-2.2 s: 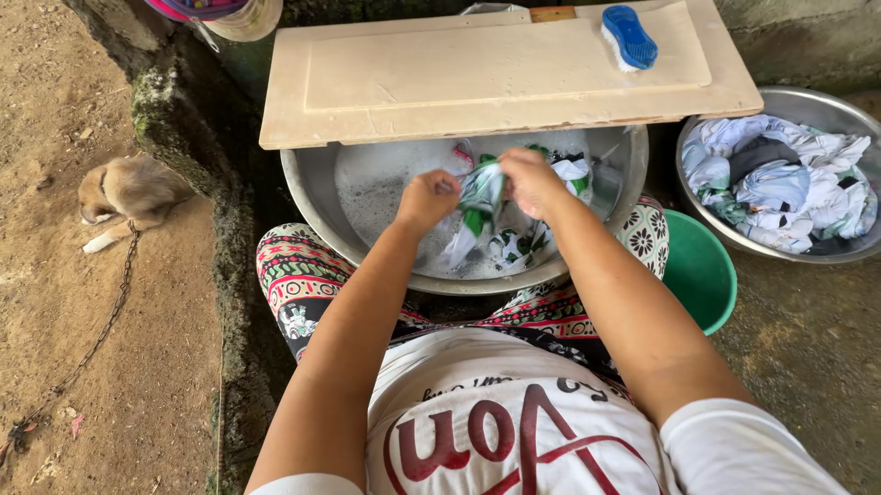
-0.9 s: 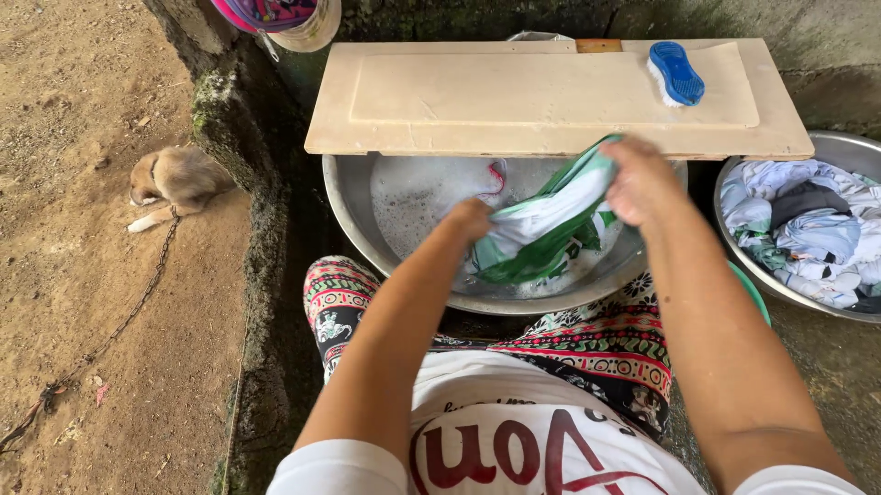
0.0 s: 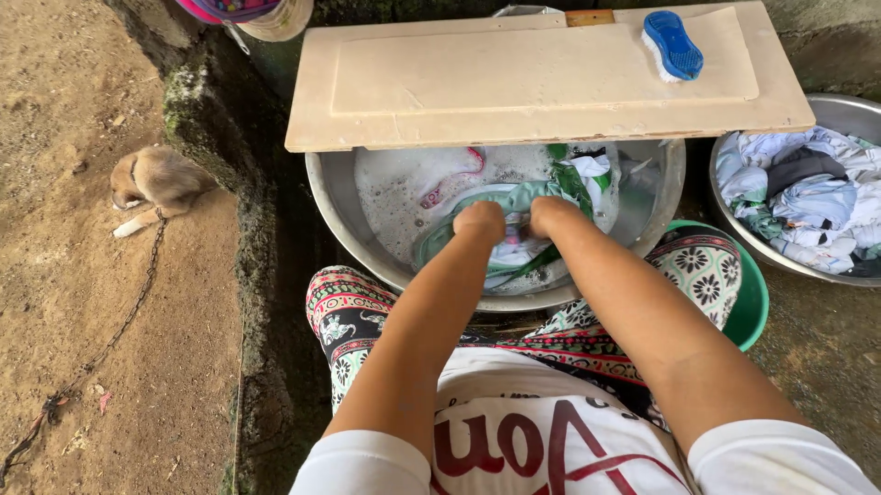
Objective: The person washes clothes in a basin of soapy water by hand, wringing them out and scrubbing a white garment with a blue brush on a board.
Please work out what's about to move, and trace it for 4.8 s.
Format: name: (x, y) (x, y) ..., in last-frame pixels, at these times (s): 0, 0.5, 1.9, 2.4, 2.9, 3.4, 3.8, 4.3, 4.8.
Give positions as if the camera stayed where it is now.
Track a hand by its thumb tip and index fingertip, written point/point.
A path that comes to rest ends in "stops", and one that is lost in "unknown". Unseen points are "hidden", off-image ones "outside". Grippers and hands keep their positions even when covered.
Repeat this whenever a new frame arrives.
green and white shirt: (516, 220) (506, 233) (479, 212) (510, 233) (528, 231) (489, 224) (484, 237) (490, 241) (506, 237)
left hand: (497, 225)/(493, 218) (392, 223)/(389, 220) (443, 133)/(453, 133) (501, 217)/(503, 217) (513, 234)/(507, 230) (483, 154)/(484, 160) (434, 198)/(423, 194) (484, 242)/(466, 218) (498, 193)/(497, 211)
right hand: (530, 233)/(541, 222) (635, 180)/(640, 181) (537, 235)/(537, 217) (534, 178)/(529, 180) (556, 166)/(553, 168) (507, 228)/(518, 221) (532, 257)/(526, 249) (514, 231)/(507, 223) (501, 160)/(499, 157)

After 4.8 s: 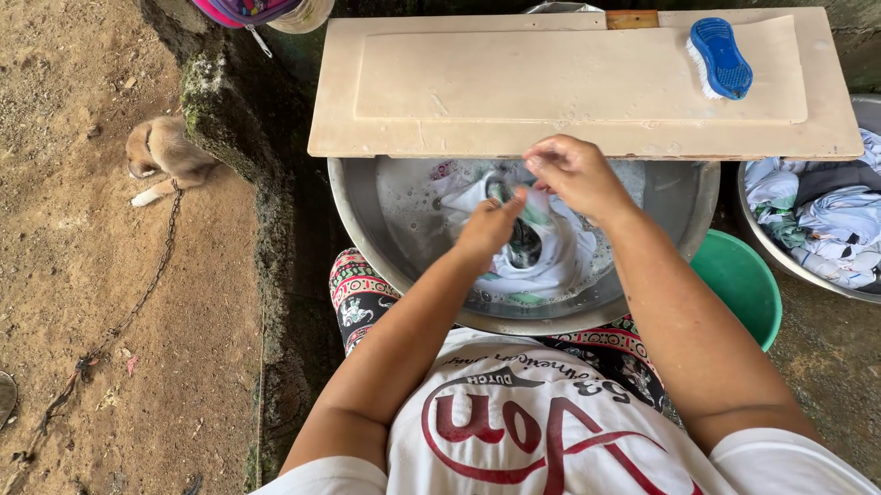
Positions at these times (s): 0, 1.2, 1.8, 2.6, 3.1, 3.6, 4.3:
green and white shirt: (530, 245) (519, 234) (524, 218) (526, 157) (510, 199) (521, 226) (546, 183)
left hand: (523, 194)/(520, 210) (528, 192)/(527, 195) (492, 148)/(520, 153) (361, 75)/(449, 110) (499, 151)/(508, 131) (526, 173)/(517, 203) (507, 118)/(564, 132)
right hand: (532, 162)/(528, 157) (571, 146)/(567, 146) (544, 238)/(524, 207) (679, 32)/(716, 14) (560, 143)/(546, 140) (541, 216)/(546, 202) (525, 207)/(511, 201)

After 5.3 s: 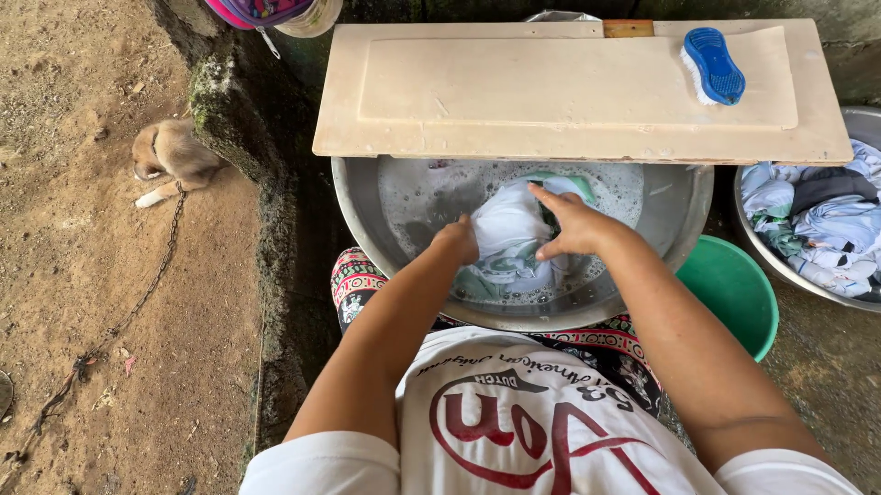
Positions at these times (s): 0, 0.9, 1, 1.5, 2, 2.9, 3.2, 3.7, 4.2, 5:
green and white shirt: (516, 234) (551, 160) (552, 146) (520, 189) (539, 187) (546, 188) (527, 175) (508, 184) (528, 172) (561, 197)
left hand: (472, 252)/(463, 216) (535, 234)/(490, 148) (545, 218)/(511, 152) (523, 200)/(517, 156) (512, 202)/(506, 138) (546, 181)/(535, 158) (513, 138)/(502, 145) (517, 136)/(545, 158) (554, 178)/(549, 139) (561, 197)/(575, 181)
right hand: (542, 261)/(530, 183) (572, 126)/(564, 109) (581, 115)/(565, 97) (582, 193)/(571, 172) (584, 156)/(562, 151) (584, 150)/(556, 151) (554, 163)/(551, 157) (502, 211)/(524, 199) (481, 239)/(485, 233) (465, 231)/(461, 227)

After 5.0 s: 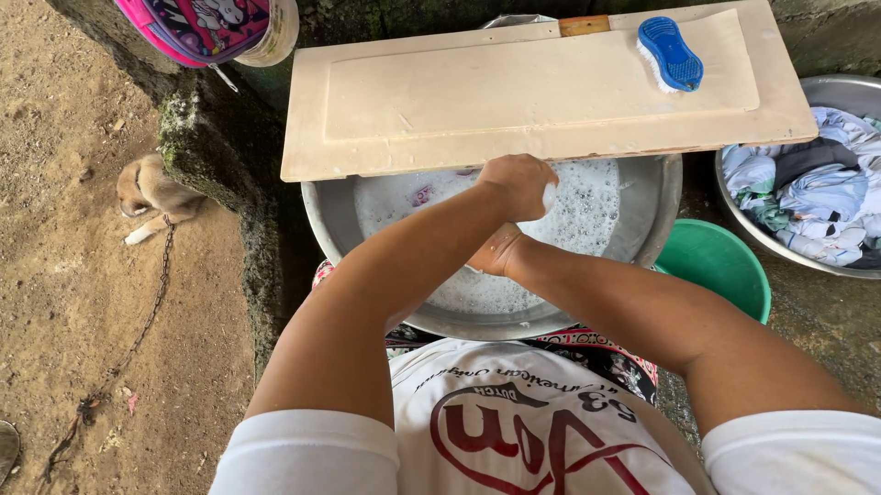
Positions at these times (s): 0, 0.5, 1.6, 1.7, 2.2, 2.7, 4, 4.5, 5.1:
green and white shirt: (540, 201) (589, 113) outside outside hidden hidden hidden hidden hidden
white underwear with red waistband: (423, 195) (423, 195) (423, 195) (423, 195) (423, 195) (485, 271) (528, 188) (521, 184) (533, 137)
left hand: (538, 201)/(551, 184) (549, 44)/(552, 56) (681, 74)/(704, 91) (645, 126)/(664, 126) (470, 254)/(460, 206) (466, 316)/(481, 292) (502, 186)/(500, 196) (491, 178)/(489, 182) (446, 117)/(441, 116)
right hand: (447, 242)/(443, 238) (619, 117)/(629, 107) outside (873, 21)/(802, 5) (521, 217)/(515, 195) (519, 263)/(494, 247) (609, 119)/(610, 116) (590, 129)/(594, 133) (642, 55)/(644, 54)

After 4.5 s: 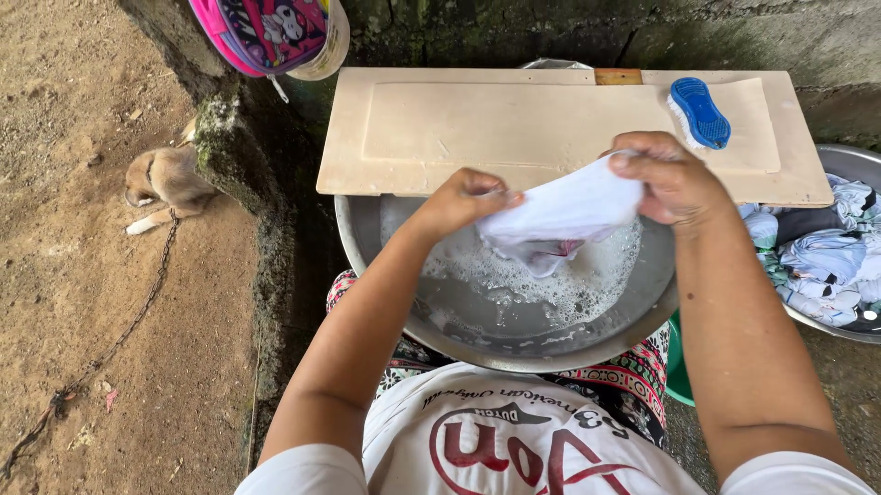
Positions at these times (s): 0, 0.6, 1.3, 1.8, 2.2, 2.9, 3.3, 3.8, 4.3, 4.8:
white underwear with red waistband: (562, 217) (574, 170) (530, 138) (500, 137) (516, 143) (477, 142) (490, 133) (481, 125) (485, 128) (490, 141)
blue scrub brush: (699, 113) (699, 113) (660, 111) (541, 150) (483, 169) (544, 130) (492, 148) (457, 133) (466, 131) (496, 130)
left hand: (518, 205)/(512, 208) (481, 144)/(475, 142) (492, 170)/(486, 148) (476, 184)/(470, 177) (476, 190)/(458, 144) (477, 193)/(443, 150) (479, 194)/(445, 148) (471, 188)/(454, 170) stops
right hand: (616, 168)/(619, 172) (667, 104)/(669, 103) (628, 119)/(679, 99) (510, 162)/(539, 130) (470, 179)/(491, 157) (515, 143)/(534, 118) (469, 160)/(481, 138) (437, 140)/(456, 125) (441, 140)/(460, 116) (465, 137)/(487, 129)

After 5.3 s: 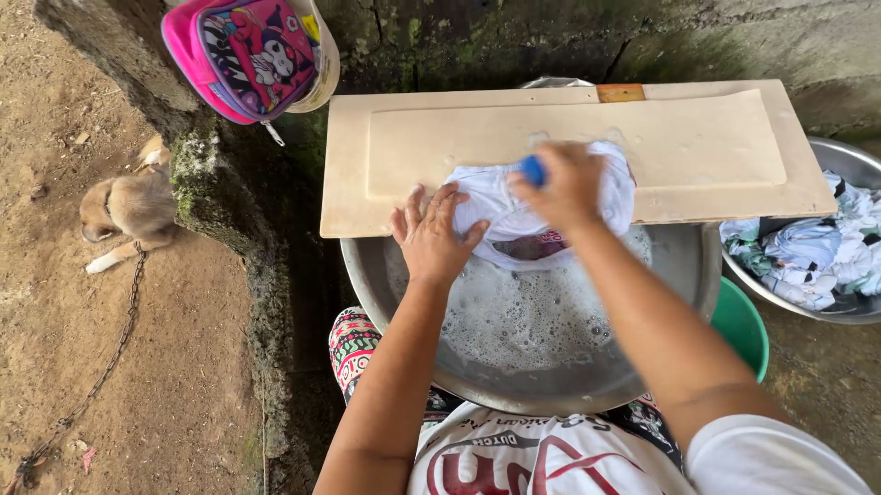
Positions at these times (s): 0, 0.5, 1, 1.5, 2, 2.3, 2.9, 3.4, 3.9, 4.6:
white underwear with red waistband: (534, 210) (527, 212) (531, 206) (539, 207) (541, 207) (549, 204) (544, 202) (553, 219) (566, 216) (534, 196)
blue scrub brush: (537, 170) (553, 165) (564, 145) (591, 130) (611, 161) (650, 130) (626, 252) (660, 261) (669, 240) (562, 110)
left hand: (484, 225)/(459, 195) (482, 226)/(458, 201) (482, 226)/(458, 200) (483, 229)/(460, 203) (478, 228)/(456, 202) (481, 221)/(466, 197) (562, 280)/(566, 250) (613, 256)/(603, 250) (595, 104)/(591, 125) (458, 175)/(451, 169)
right hand: (509, 179)/(532, 155) (522, 173)/(549, 154) (539, 158)/(559, 133) (559, 145)/(584, 132) (585, 170)/(612, 161) (627, 128)/(641, 145) (596, 273)/(610, 240) (631, 244)/(607, 228) (640, 229)/(600, 218) (534, 123)/(557, 104)

